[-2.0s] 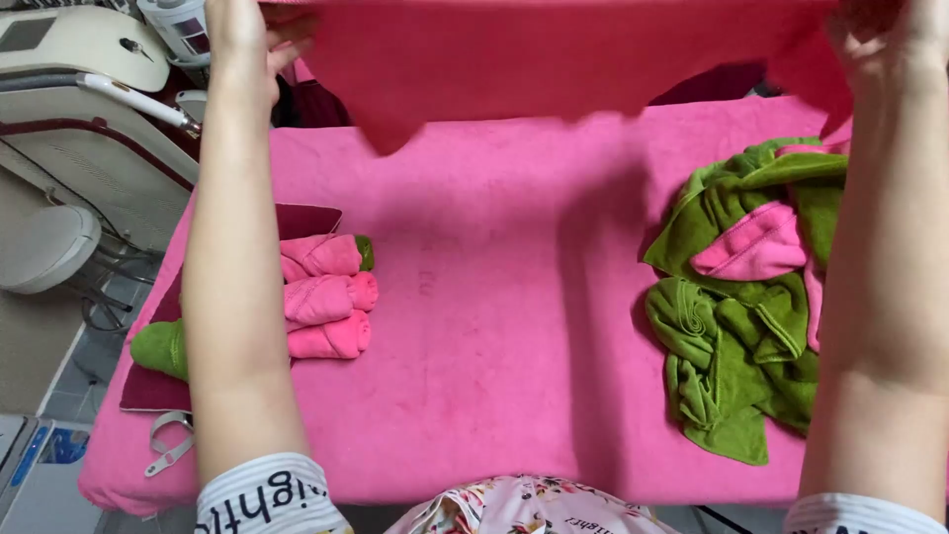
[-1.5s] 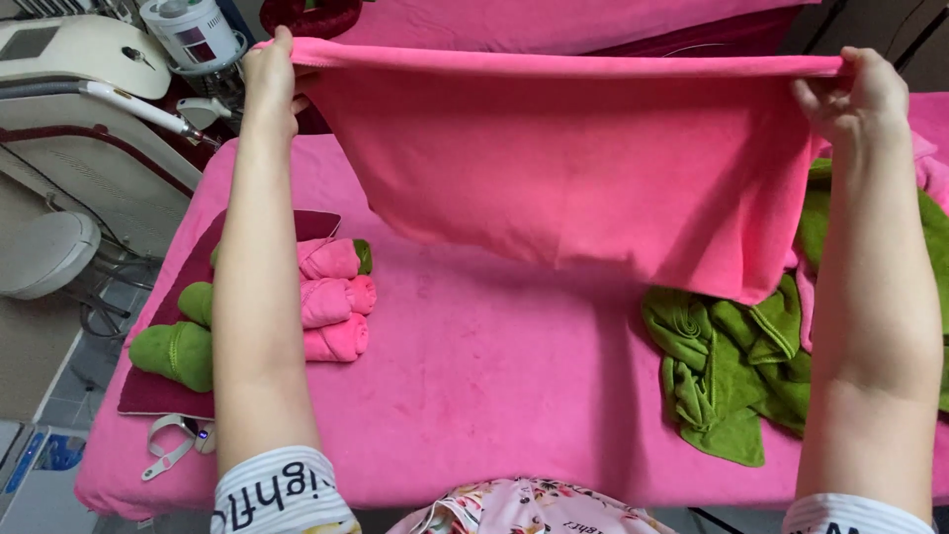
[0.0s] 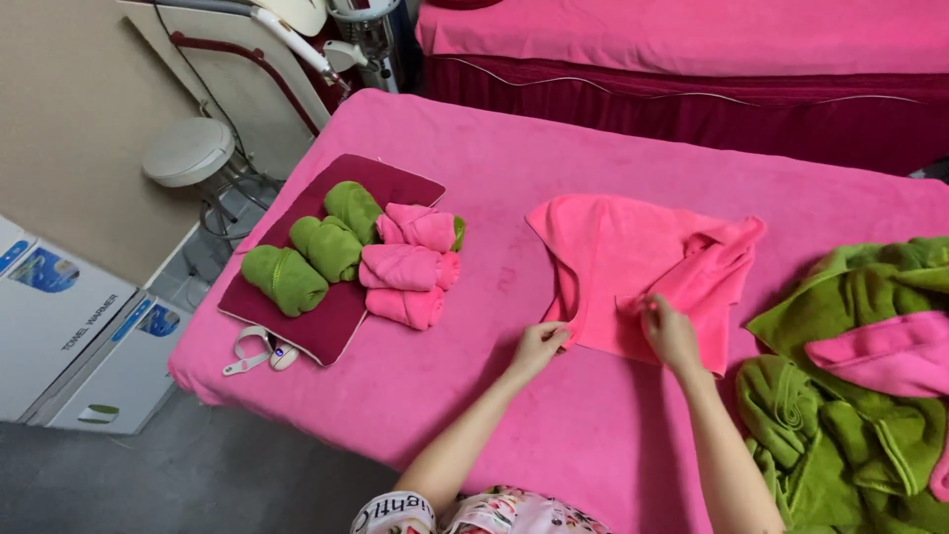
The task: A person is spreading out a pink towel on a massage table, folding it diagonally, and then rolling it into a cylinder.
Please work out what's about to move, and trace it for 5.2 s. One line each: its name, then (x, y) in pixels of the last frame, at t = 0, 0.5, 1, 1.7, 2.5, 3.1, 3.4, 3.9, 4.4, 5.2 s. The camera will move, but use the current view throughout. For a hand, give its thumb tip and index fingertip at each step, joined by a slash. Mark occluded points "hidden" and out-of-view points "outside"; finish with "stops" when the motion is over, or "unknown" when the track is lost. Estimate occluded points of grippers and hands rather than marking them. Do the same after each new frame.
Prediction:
coral pink towel: (641, 274) (635, 272) (634, 276) (614, 281) (600, 280) (595, 384) (581, 402) (646, 159) (631, 324) (647, 327)
left hand: (570, 330)/(573, 322) (527, 324)/(518, 301) (545, 343)/(556, 340) (563, 361)/(568, 349) (502, 325)/(505, 328) (442, 331)/(433, 319) (471, 331)/(475, 325) (485, 161)/(489, 151) (609, 463)/(623, 462) (540, 293)/(535, 292)
right hand: (643, 309)/(642, 301) (633, 308)/(640, 313) (635, 305)/(630, 308) (586, 389)/(583, 349) (676, 380)/(678, 359) (828, 422)/(822, 420) (740, 383)/(729, 389) (926, 205)/(902, 220) (796, 333)/(799, 337) (591, 455)/(603, 434)

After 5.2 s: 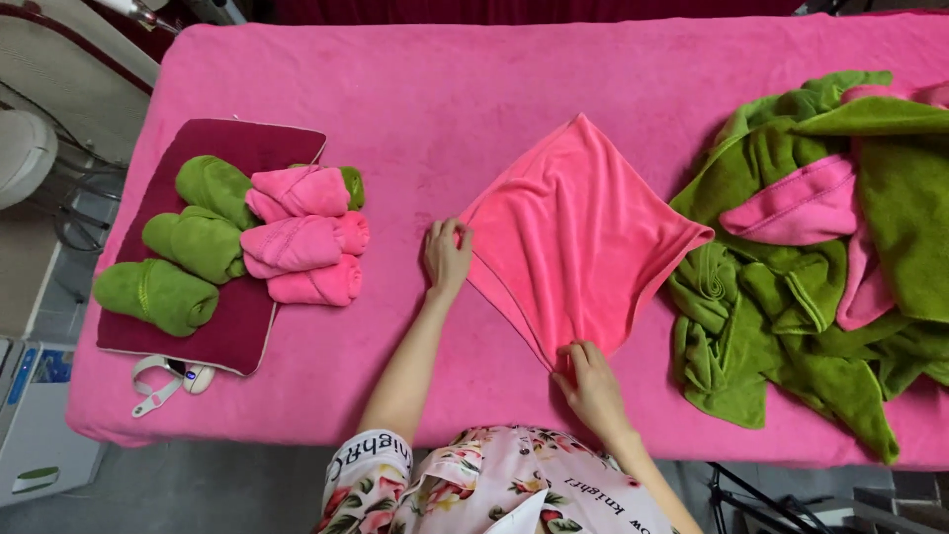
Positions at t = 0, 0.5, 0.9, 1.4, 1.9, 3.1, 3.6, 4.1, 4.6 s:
coral pink towel: (581, 240) (576, 240) (573, 241) (573, 242) (573, 243) (536, 2) (533, 207) (535, 239) (537, 242)
left hand: (469, 232)/(463, 232) (437, 236)/(434, 243) (430, 239)/(429, 243) (439, 245)/(432, 241) (439, 230)/(437, 233) (351, 4)/outside (428, 271)/(430, 265) (437, 309)/(432, 311) (471, 264)/(445, 234)
right hand: (553, 377)/(560, 355) (566, 383)/(566, 361) (570, 389)/(570, 372) (571, 390)/(565, 377) (573, 378)/(572, 366) (749, 19)/(741, 16) (641, 292)/(642, 292) (631, 324)/(625, 320) (608, 262)/(624, 235)

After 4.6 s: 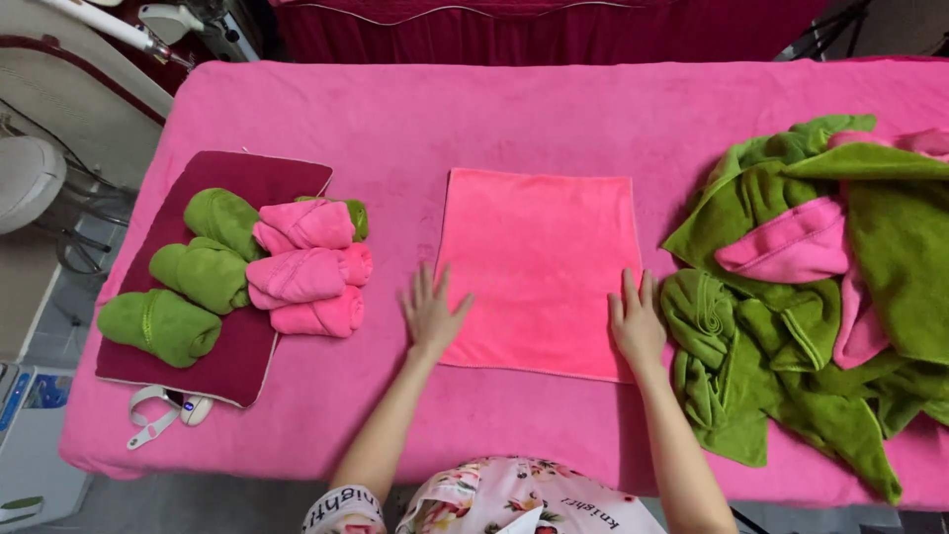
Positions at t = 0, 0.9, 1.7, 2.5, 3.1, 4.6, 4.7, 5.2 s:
left hand: (473, 295)/(448, 264) (499, 182)/(483, 161) (515, 189)/(500, 165) (477, 179)/(441, 170) (492, 221)/(468, 197) (478, 324)/(466, 295) (467, 326)/(449, 298) (468, 226)/(439, 226)
right hand: (608, 294)/(624, 268) (585, 192)/(600, 173) (565, 193)/(563, 170) (595, 172)/(634, 161) (606, 214)/(613, 191) (605, 333)/(611, 304) (626, 338)/(634, 310) (645, 350)/(662, 326)

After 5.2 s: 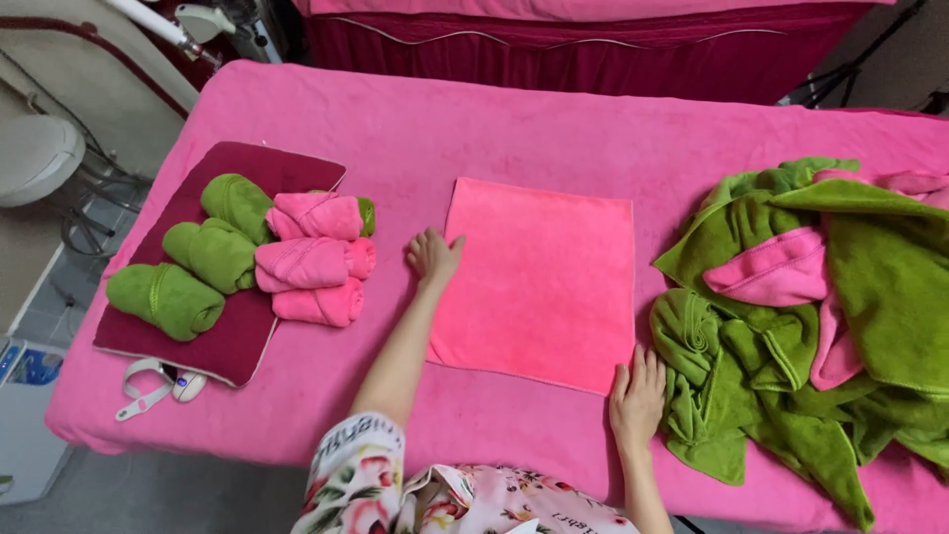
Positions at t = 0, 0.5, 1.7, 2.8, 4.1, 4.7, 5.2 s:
coral pink towel: (537, 282) (541, 281) (563, 316) (566, 315) (557, 317) (561, 319) (552, 322)
left hand: (463, 236)/(435, 234) (464, 217)/(463, 210) (571, 364)/(577, 359) (469, 357)/(463, 329) (523, 310)/(508, 281) (517, 310)/(497, 281) (515, 307)/(496, 279)
right hand: (622, 366)/(640, 344) (622, 362)/(640, 341) (611, 356)/(618, 371) (623, 376)/(628, 378) (560, 309)/(570, 286) (597, 254)/(605, 232) (587, 229)/(606, 204)

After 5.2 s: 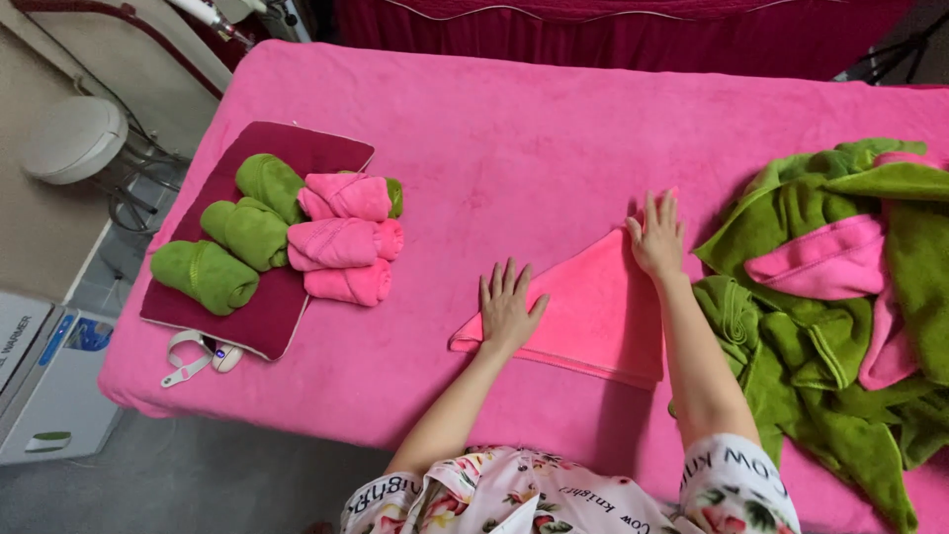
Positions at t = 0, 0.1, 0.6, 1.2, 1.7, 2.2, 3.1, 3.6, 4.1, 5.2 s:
coral pink towel: (586, 311) (591, 308) (596, 292) (595, 308) (598, 302) (593, 289) (570, 286) (571, 291) (578, 292) (612, 211)
left hand: (548, 295)/(529, 265) (549, 294)/(531, 265) (549, 293)/(530, 265) (539, 304)/(520, 275) (599, 324)/(595, 288) (596, 325)/(594, 290) (554, 344)/(550, 309) (562, 365)/(571, 338) (574, 337)/(569, 327) (562, 208)/(568, 185)
right hand: (627, 215)/(648, 189) (626, 228)/(649, 206) (561, 321)/(577, 287) (657, 343)/(672, 326) (641, 361)/(667, 366) (624, 322)/(647, 313) (571, 275)/(570, 253) (560, 276)/(561, 255) (658, 255)/(675, 250) (626, 272)/(628, 270)

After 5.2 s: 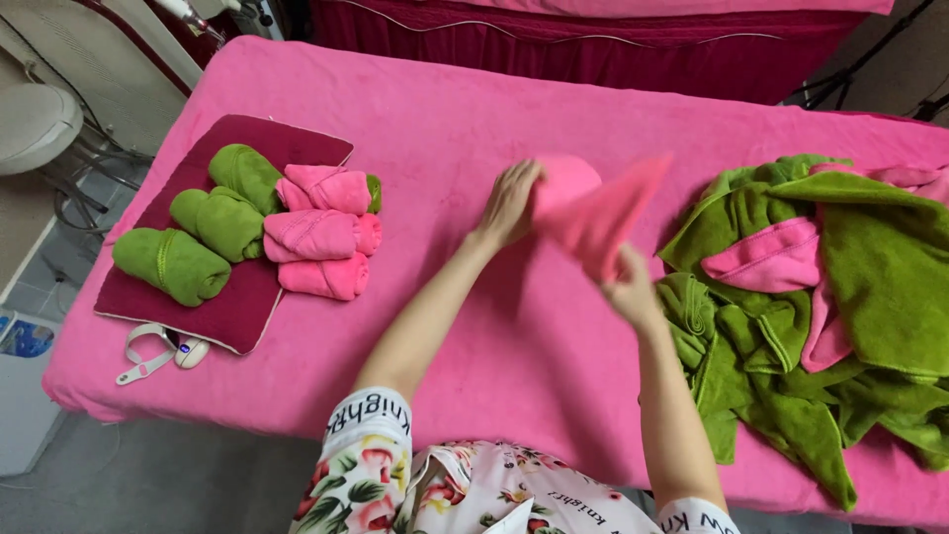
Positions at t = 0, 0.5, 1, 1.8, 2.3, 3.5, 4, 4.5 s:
coral pink towel: (586, 211) (531, 274) (527, 275) (532, 254) (532, 255) (534, 253) (533, 262) (532, 289)
left hand: (539, 207)/(545, 185) (482, 339)/(504, 331) (500, 382)/(494, 386) (492, 287)/(514, 299) (498, 317)/(490, 309) (501, 331)/(508, 313) (503, 335)/(509, 323) (504, 345)/(502, 332)
right hand: (598, 268)/(600, 266) (545, 374)/(518, 351) (546, 375)/(519, 348) (524, 324)/(521, 312) (527, 323)/(528, 313) (514, 335)/(509, 317) (547, 347)/(540, 335) (545, 360)/(550, 357)

